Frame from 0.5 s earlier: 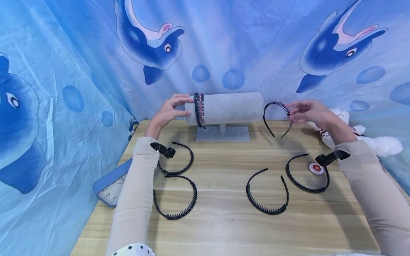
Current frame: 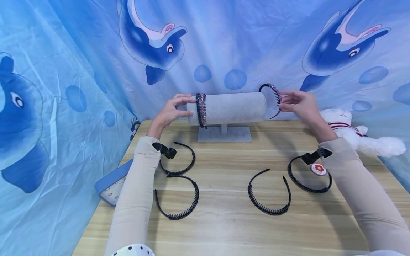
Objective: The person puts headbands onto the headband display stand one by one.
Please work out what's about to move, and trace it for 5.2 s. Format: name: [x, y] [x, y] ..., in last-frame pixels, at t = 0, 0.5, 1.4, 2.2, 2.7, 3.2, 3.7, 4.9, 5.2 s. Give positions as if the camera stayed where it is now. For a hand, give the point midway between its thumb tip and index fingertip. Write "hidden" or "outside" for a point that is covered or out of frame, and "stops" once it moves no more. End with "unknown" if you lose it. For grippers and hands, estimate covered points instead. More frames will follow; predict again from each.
black headband with pink beads: [277, 92] [267, 102] [263, 104] [261, 105] [254, 105] [246, 106] [241, 106] [218, 107] [214, 108]
right hand: [278, 99] [266, 103] [263, 106] [258, 99] [253, 101] [244, 101] [239, 100] [216, 101] [211, 102]

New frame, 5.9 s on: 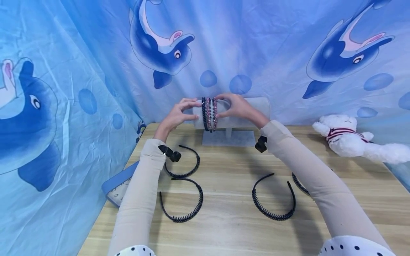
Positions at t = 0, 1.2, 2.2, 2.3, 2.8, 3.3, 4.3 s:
black toothed headband: [182, 176] [182, 176] [182, 176] [182, 176] [184, 175] [194, 175] [209, 153]
right hand: [212, 107] [208, 127] [195, 167] [194, 167] [195, 171] [198, 172] [211, 153]

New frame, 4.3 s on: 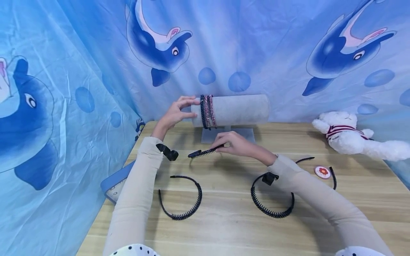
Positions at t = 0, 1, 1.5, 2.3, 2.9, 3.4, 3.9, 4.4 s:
black toothed headband: [208, 151] [235, 134] [256, 133] [290, 118] [292, 103] [287, 100] [278, 103] [273, 105]
right hand: [209, 151] [239, 135] [261, 134] [299, 120] [295, 106] [286, 99] [276, 99] [271, 101]

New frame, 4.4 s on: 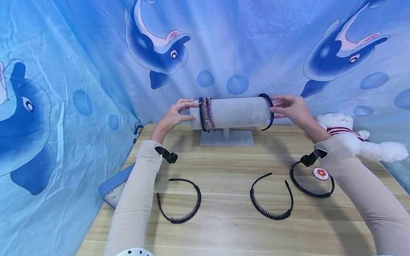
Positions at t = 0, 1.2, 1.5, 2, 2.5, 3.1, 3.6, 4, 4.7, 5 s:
black toothed headband: [271, 107] [266, 109] [264, 109] [260, 109] [257, 109] [248, 110] [243, 110] [240, 111] [229, 110] [226, 111]
right hand: [269, 103] [265, 103] [262, 103] [257, 105] [253, 105] [244, 107] [238, 108] [234, 108] [224, 106] [220, 106]

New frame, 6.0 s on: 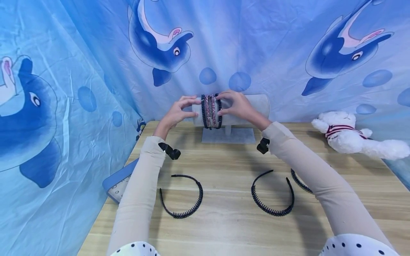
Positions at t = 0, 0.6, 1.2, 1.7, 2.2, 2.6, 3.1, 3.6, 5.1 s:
black toothed headband: [188, 214] [188, 214] [188, 214] [188, 214] [198, 200] [208, 194] [214, 191] [221, 168] [241, 133]
right hand: [214, 105] [213, 116] [206, 166] [202, 196] [209, 191] [216, 186] [222, 180] [229, 164] [249, 137]

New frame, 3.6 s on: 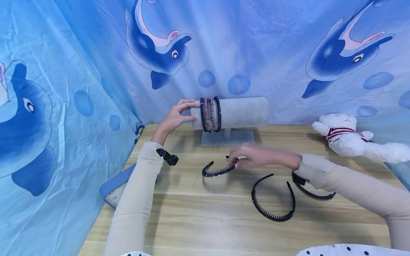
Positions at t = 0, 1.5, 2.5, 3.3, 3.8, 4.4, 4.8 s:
black toothed headband: [220, 172] [240, 136] [260, 128] [289, 119] [293, 101] [280, 101] [273, 107]
right hand: [228, 168] [249, 140] [270, 131] [300, 121] [298, 106] [278, 105] [271, 110]

